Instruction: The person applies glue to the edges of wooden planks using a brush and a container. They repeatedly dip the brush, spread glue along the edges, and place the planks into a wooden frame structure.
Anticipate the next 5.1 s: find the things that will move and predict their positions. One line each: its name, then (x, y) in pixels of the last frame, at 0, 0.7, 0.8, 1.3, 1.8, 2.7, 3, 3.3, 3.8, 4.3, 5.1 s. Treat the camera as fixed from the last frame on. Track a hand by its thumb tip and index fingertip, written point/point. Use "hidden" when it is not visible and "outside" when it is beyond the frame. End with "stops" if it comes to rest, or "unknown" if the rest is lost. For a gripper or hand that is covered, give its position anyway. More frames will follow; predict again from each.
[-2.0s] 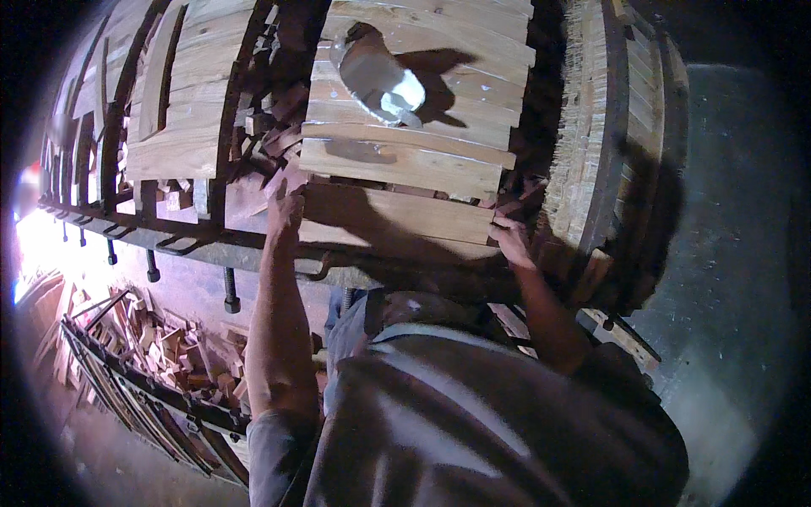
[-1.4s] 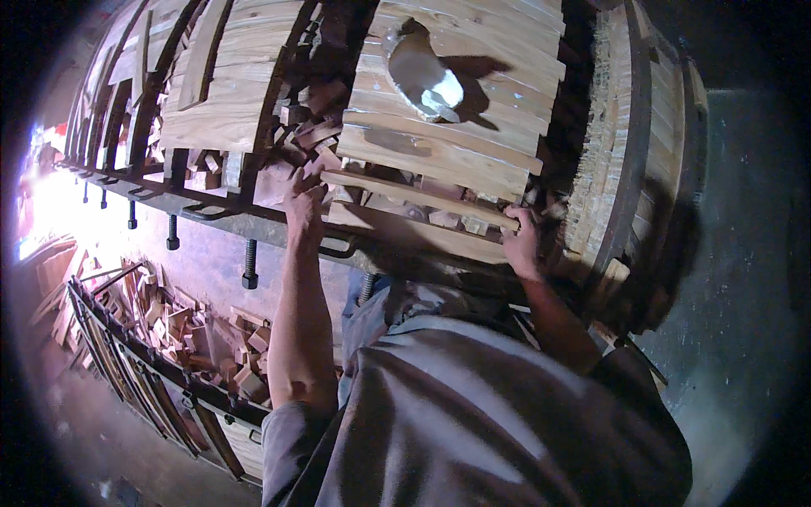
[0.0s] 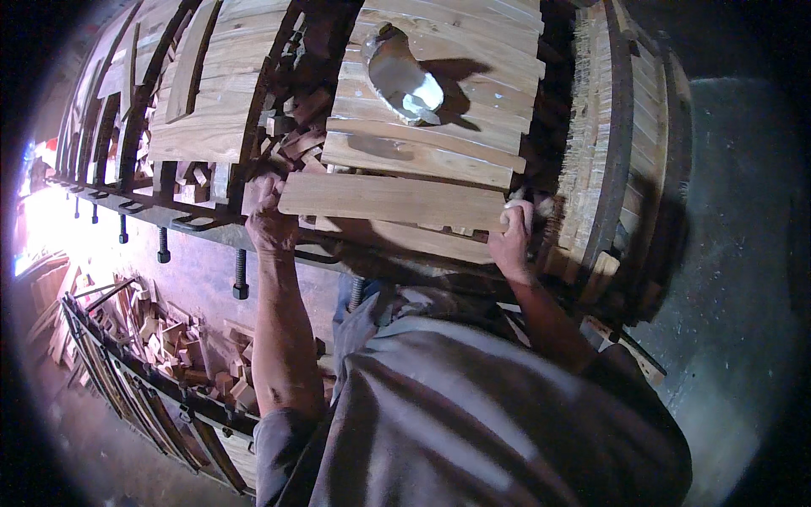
wide wooden plank: (393, 200) (394, 199) (394, 205) (402, 201) (394, 179) (397, 202) (408, 198) stops
glue brush: (422, 110) (422, 110) (422, 110) (422, 110) (422, 110) (422, 110) (422, 110) (415, 93) (431, 93) (388, 146) (379, 185)
left hand: (290, 196)/(278, 178) (279, 185)/(276, 167) (285, 182)/(287, 168) (299, 215)/(280, 197) (302, 223)/(283, 211) (303, 224)/(285, 213) (302, 227)/(286, 213) (303, 226)/(287, 214) (300, 225)/(285, 213) (294, 219)/(280, 210) (296, 218)/(278, 208)
right hand: (499, 224)/(504, 216) (489, 232)/(496, 220) (486, 238)/(492, 225) (495, 238)/(491, 210) (454, 191)/(460, 160) (460, 219)/(454, 200) (439, 145)/(432, 118) (423, 93)/(421, 88) (451, 78)/(452, 88) (425, 131)/(421, 138) (398, 179)/(406, 177)

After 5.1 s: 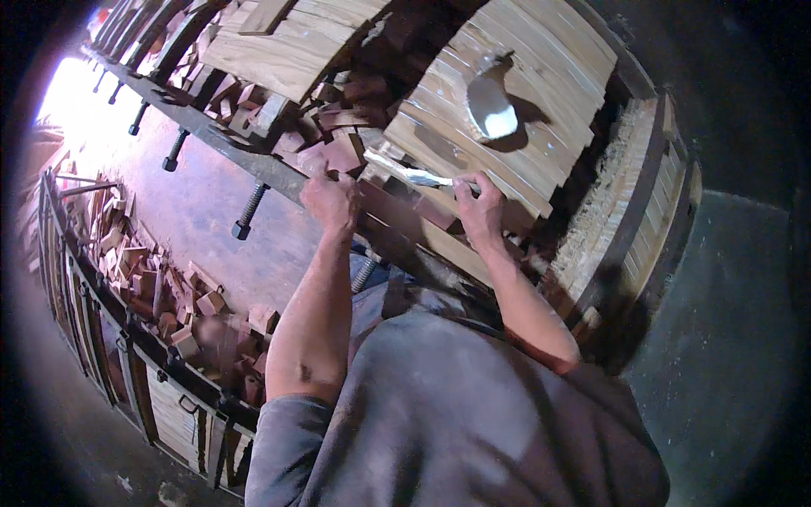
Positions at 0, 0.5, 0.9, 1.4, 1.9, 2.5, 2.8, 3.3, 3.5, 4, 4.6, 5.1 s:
glue brush: (433, 180) (495, 230) (529, 258) (529, 254) (449, 195) (370, 143) (402, 167) (533, 257) (546, 268) (379, 151) (551, 279) (510, 120)
left hand: (340, 177)/(325, 161) (338, 173)/(323, 160) (333, 177)/(318, 162) (338, 176)/(320, 163) (341, 178)/(330, 163) (346, 180)/(332, 163) (343, 177)/(330, 161) (343, 184)/(331, 163) (343, 185)/(335, 166) (342, 176)/(335, 160) (346, 171)/(342, 152) (358, 174)/(352, 151)
right hand: (457, 181)/(462, 182) (515, 237)/(515, 237) (545, 268)/(546, 267) (535, 266)/(541, 259) (461, 205)/(462, 196) (389, 152)/(386, 141) (427, 182)/(424, 172) (539, 278)/(545, 270) (545, 289)/(552, 278) (388, 175)/(390, 164) (548, 294)/(557, 286) (519, 151)/(521, 134)

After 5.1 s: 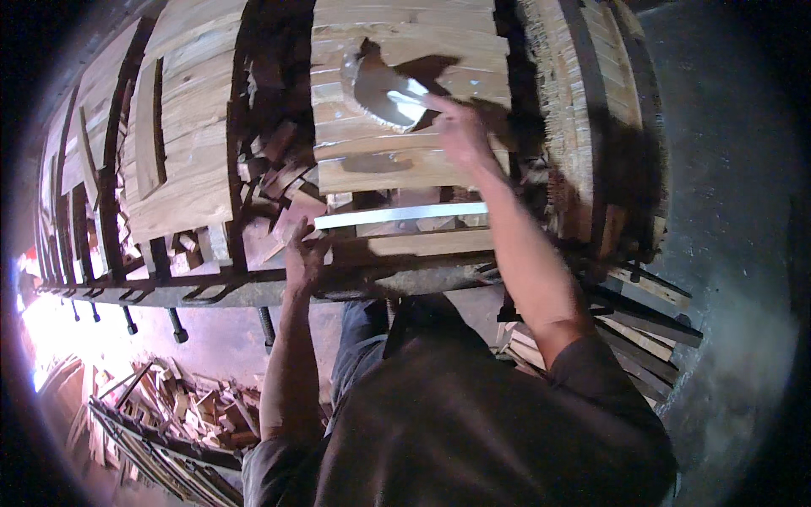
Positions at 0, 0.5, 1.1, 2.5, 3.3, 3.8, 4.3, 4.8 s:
wide wooden plank: (403, 213) (417, 211) (409, 210) (412, 191) stops
long narrow wooden plank: (421, 245) (421, 245) (421, 245) (425, 232) (428, 213) stops
glue brush: (416, 99) (415, 108) (415, 108) (415, 108) (404, 105) (412, 102) (413, 126) (336, 228)
left hand: (326, 237)/(307, 219) (327, 228)/(328, 217) (334, 226)/(332, 219) (318, 244)/(316, 228) (294, 258)/(286, 241) (295, 257)/(285, 244) (296, 257)/(286, 245) (296, 250)/(286, 238)
right hand: (446, 117)/(436, 99) (502, 206)/(500, 194) (498, 202)/(500, 203) (526, 229)/(521, 219) (427, 119)/(414, 103) (443, 94)/(441, 97) (456, 128)/(446, 133) (366, 213)/(369, 212)

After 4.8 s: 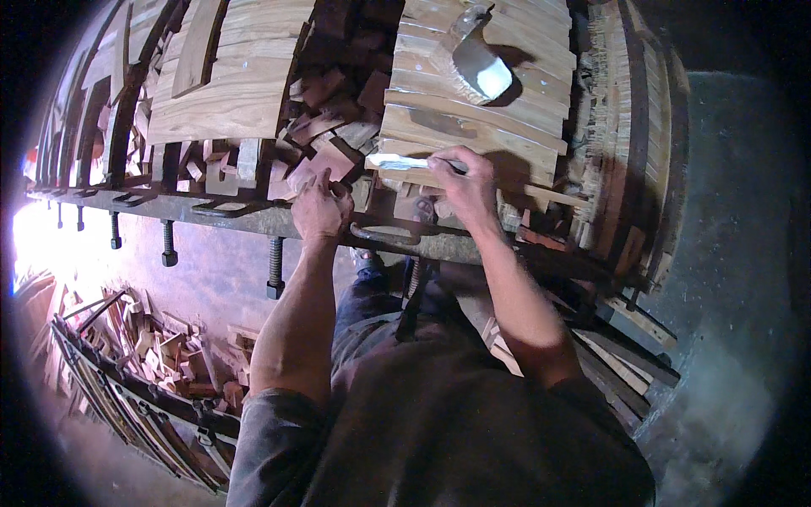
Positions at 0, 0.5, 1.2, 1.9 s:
glue brush: (411, 162) (468, 174) (556, 202) (594, 207)
left hand: (336, 186)/(327, 171) (335, 190)/(325, 172) (322, 189)/(317, 172) (315, 189)/(312, 171)
right hand: (436, 161)/(436, 162) (487, 178)/(491, 175) (564, 210)/(566, 206) (597, 219)/(603, 213)

